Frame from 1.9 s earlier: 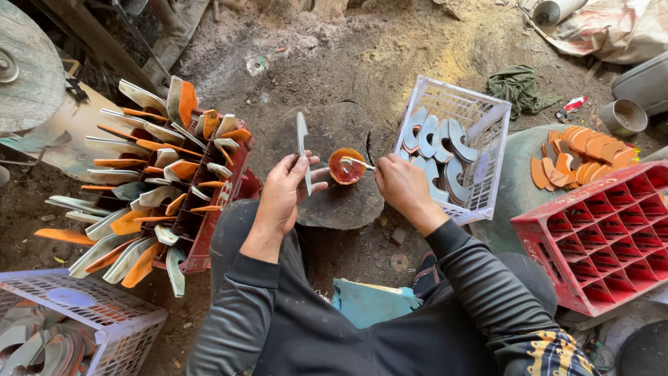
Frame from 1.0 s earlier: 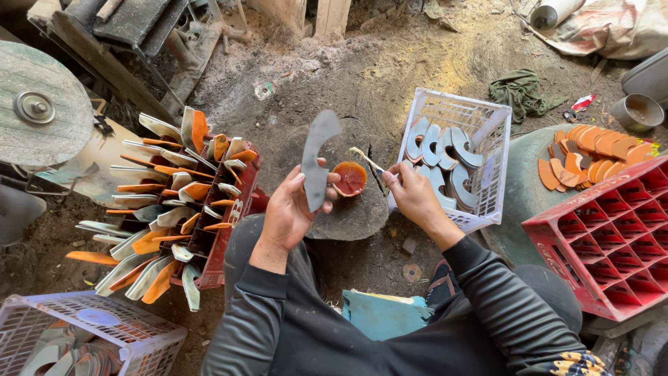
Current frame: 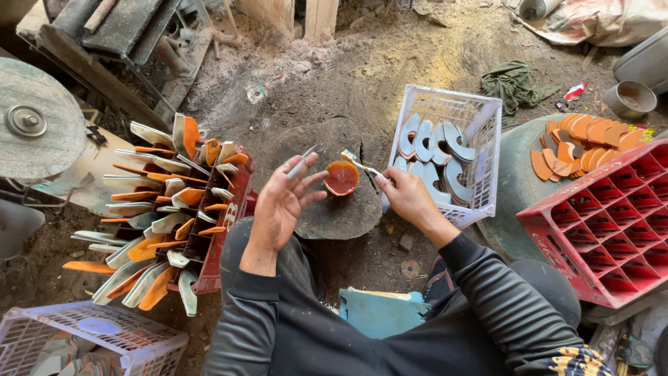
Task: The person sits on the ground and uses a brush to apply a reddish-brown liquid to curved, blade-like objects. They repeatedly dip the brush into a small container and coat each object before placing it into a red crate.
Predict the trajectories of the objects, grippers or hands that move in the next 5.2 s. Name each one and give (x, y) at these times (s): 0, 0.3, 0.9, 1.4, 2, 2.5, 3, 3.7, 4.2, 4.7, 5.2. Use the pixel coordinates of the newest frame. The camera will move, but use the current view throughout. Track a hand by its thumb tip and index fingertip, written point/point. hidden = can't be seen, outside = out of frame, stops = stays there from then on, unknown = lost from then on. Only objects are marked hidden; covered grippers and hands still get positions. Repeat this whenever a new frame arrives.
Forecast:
gray curved blade-like piece: (301, 163) (317, 177) (313, 202) (307, 186) (309, 186) (313, 182) (317, 178) (319, 185) (300, 187) (296, 183) (301, 175)
toothbrush with blue and white handle: (368, 169) (371, 176) (369, 170) (371, 169) (373, 161) (379, 158) (380, 153) (367, 167) (361, 183) (357, 173) (365, 163)
left hand: (284, 174)/(299, 156) (308, 203)/(323, 168) (297, 182)/(313, 190) (292, 178)/(307, 179) (307, 181)/(315, 178) (295, 178)/(322, 186) (313, 179)/(327, 182) (303, 182)/(322, 200) (282, 180)/(309, 191) (281, 180)/(302, 192) (291, 178)/(308, 181)
right hand: (377, 179)/(383, 182) (377, 181)/(386, 181) (380, 178)/(386, 181) (382, 174)/(382, 180) (383, 175)/(386, 182) (388, 173)/(388, 176) (390, 172)/(384, 181) (373, 191)/(378, 194) (371, 187)/(381, 183) (368, 174)/(378, 178) (378, 172)/(375, 183)

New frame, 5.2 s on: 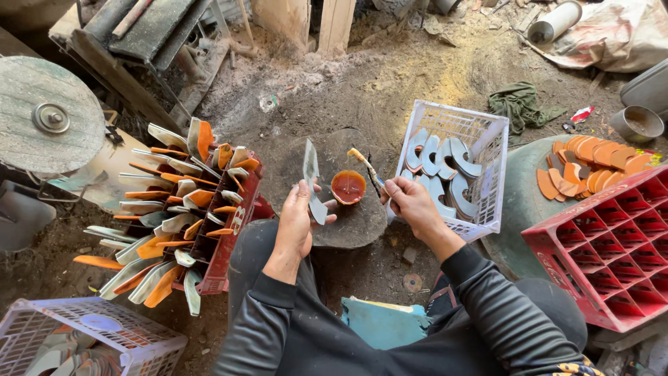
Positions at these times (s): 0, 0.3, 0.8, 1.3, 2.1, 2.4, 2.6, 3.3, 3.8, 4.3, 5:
gray curved blade-like piece: (311, 182) (317, 179) (319, 182) (317, 184) (328, 185) (332, 187) (331, 188) (329, 185) (328, 190) stops
toothbrush with blue and white handle: (374, 172) (371, 170) (360, 184) (360, 184) (377, 172) (370, 176) (355, 194) (371, 181) (382, 173) (372, 183) (354, 199)
left hand: (301, 184)/(317, 187) (312, 184)/(326, 187) (304, 183)/(327, 192) (302, 184)/(324, 192) (311, 185)/(332, 198) (315, 186)/(335, 202) (315, 184)/(334, 200) (312, 186)/(329, 202) (313, 185)/(329, 205) (309, 184)/(325, 203) (309, 182)/(330, 204)
right hand: (387, 182)/(383, 192) (388, 181)/(385, 189) (375, 190)/(381, 189) (379, 192)/(384, 193) (382, 188)/(388, 190) (376, 196)/(380, 201) (374, 195)/(381, 198) (381, 198)/(389, 200) (392, 184)/(399, 186) (383, 198)/(389, 201) (367, 213)/(375, 216)

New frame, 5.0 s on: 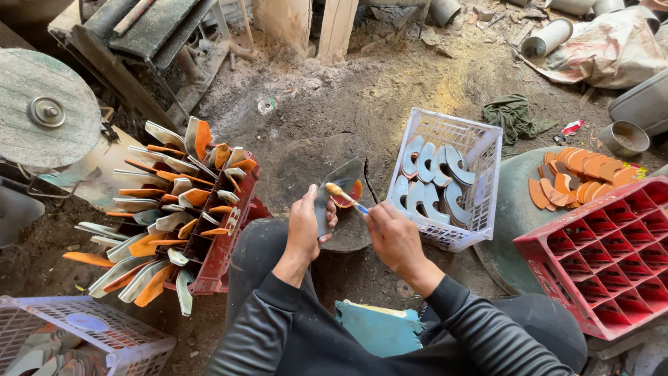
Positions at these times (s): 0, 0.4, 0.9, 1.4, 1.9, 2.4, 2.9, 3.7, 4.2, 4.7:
gray curved blade-like piece: (325, 193) (327, 191) (317, 176) (323, 175) (316, 180) (321, 184) (327, 187) (334, 189) (338, 190) (346, 194)
toothbrush with blue and white handle: (353, 202) (359, 196) (368, 192) (366, 187) (372, 186) (370, 189) (358, 199) (369, 193) (369, 192) (353, 207)
left hand: (308, 184)/(329, 206) (303, 181)/(328, 206) (315, 192)/(325, 201) (326, 201)/(316, 190) (330, 206)/(309, 195) (329, 211)/(315, 197) (328, 215)/(319, 197) (328, 215)/(322, 203) (330, 218)/(323, 204) (333, 221)/(327, 208)
right hand: (365, 217)/(373, 219) (374, 206)/(380, 209) (377, 199)/(386, 200) (376, 190)/(383, 192) (384, 194)/(388, 199) (384, 194)/(384, 203) (373, 206)/(379, 206) (376, 212)/(385, 215) (377, 207)/(387, 211) (369, 210)/(379, 213)

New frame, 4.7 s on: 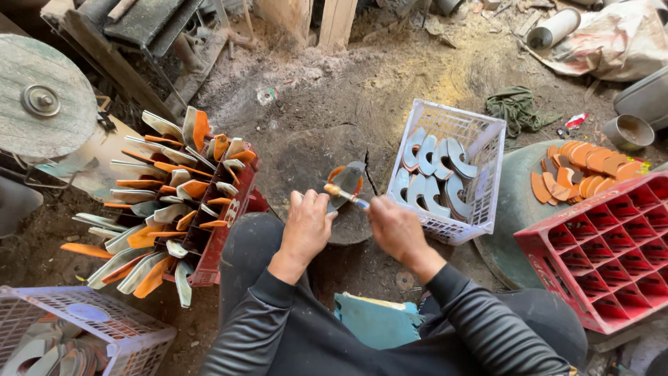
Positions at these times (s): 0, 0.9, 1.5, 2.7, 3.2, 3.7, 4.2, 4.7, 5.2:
gray curved blade-like piece: (348, 185) (346, 184) (347, 179) (345, 179) (351, 180) (343, 174) (354, 182) (361, 187) (336, 170)
toothbrush with blue and white handle: (354, 198) (371, 188) (392, 168) (362, 199) (391, 172) (372, 195) (408, 156) (367, 199) (398, 177)
left hand: (333, 212)/(328, 199) (334, 210)/(330, 194) (335, 209)/(330, 192) (337, 210)/(331, 195) (340, 210)/(334, 192) (338, 206)/(313, 167) (345, 211)/(340, 190) (348, 215)/(346, 194) (346, 192)/(354, 182)
right hand: (370, 201)/(381, 204) (381, 198)/(391, 202) (400, 180)/(409, 187) (377, 213)/(387, 215) (400, 186)/(408, 194) (384, 209)/(394, 214) (414, 172)/(422, 181) (390, 203)/(399, 207) (396, 200)/(383, 207)

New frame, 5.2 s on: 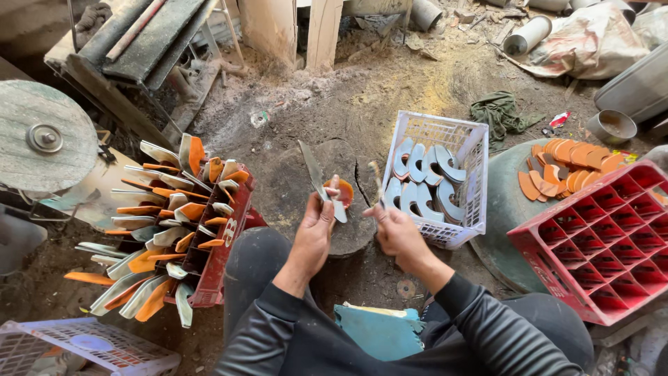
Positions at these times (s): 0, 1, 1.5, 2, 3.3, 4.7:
gray curved blade-like piece: (318, 183) (379, 242) (362, 220) (374, 226) (287, 196) (292, 196)
toothbrush with blue and white handle: (379, 186) (428, 194) (437, 164) (432, 161) (352, 190) (347, 195)
left hand: (329, 203)/(336, 194) (358, 224)/(389, 257) (359, 234)/(394, 244) (359, 236)/(393, 237) (288, 207)/(298, 202) (293, 207)/(302, 203)
right hand: (379, 207)/(367, 216) (410, 212)/(405, 206) (412, 202)/(412, 196) (409, 196)/(406, 190) (361, 193)/(371, 197) (360, 203)/(370, 204)

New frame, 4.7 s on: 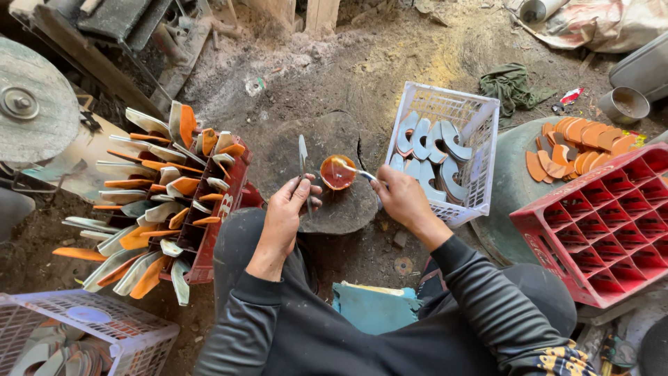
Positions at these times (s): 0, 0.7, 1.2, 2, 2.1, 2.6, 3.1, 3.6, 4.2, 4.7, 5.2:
gray curved blade-like piece: (304, 172) (305, 173) (304, 172) (306, 172) (306, 174) (309, 173) (307, 174) (328, 176) (331, 175) stops
toothbrush with blue and white handle: (360, 172) (360, 174) (368, 148) (367, 167) (365, 175) (365, 166) (364, 163) (353, 175) (357, 180) (374, 160) (373, 171)
left hand: (304, 184)/(314, 180) (304, 183)/(314, 181) (304, 181)/(315, 178) (306, 183)/(316, 181) (306, 181)/(316, 179) (307, 181)/(318, 179) (304, 179)/(318, 179) (310, 178)/(337, 180) (311, 182)/(341, 184) stops
right hand: (373, 182)/(384, 183) (374, 177)/(386, 182) (385, 161)/(387, 165) (381, 174)/(387, 179) (379, 176)/(387, 180) (378, 172)/(384, 178) (377, 177)/(383, 179) (374, 181)/(379, 178) (376, 185)/(383, 186) (384, 181)/(390, 182) (386, 187)/(392, 189)

